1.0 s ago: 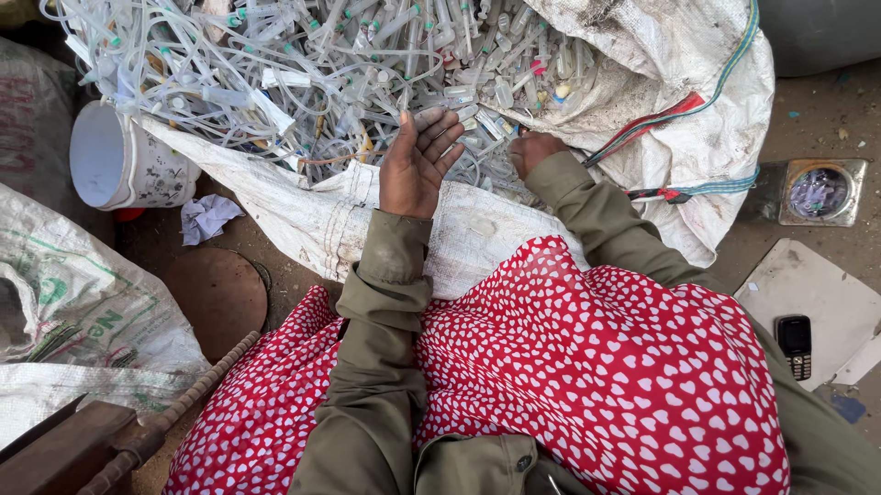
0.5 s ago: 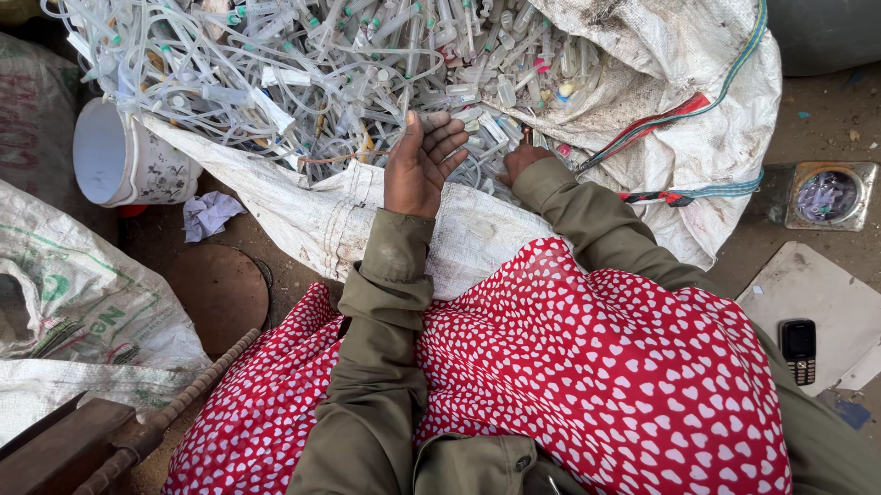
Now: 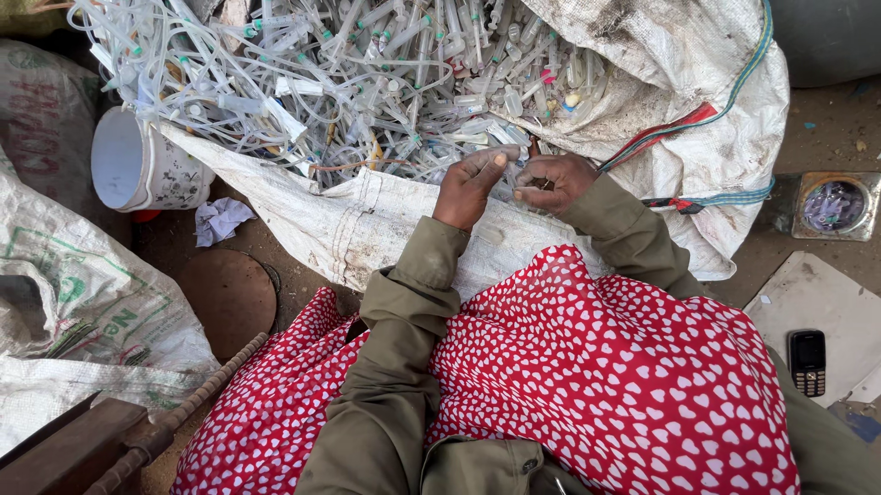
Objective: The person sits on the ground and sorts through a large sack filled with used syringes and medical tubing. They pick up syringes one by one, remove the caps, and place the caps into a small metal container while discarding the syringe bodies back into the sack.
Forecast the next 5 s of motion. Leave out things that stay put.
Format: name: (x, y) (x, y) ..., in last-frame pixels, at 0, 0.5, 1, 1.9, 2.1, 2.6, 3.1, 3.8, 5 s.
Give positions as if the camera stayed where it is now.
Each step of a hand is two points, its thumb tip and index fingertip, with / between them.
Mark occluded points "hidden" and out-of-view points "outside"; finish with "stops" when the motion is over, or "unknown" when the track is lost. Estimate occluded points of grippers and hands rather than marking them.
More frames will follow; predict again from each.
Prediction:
small clear syringe: (493, 157) (498, 154) (400, 109) (563, 106) (614, 105) (672, 121) hidden hidden hidden
clear syringe with green stopper: hidden hidden hidden (651, 30) (669, 3) hidden hidden (724, 327) (671, 37)
left hand: (500, 159)/(510, 151) (496, 158)/(499, 149) (392, 117)/(399, 108) (493, 101)/(503, 94) (558, 94)/(566, 79) (595, 63)/(604, 67) (514, 54)/(517, 62) (842, 158)/(853, 121) (683, 44)/(710, 8)
right hand: (524, 197)/(529, 190) (509, 179)/(509, 180) (530, 153)/(529, 141) (694, 125)/(675, 107) (703, 144)/(706, 98) (715, 179)/(743, 174) outside (679, 421)/(743, 388) (701, 113)/(687, 108)

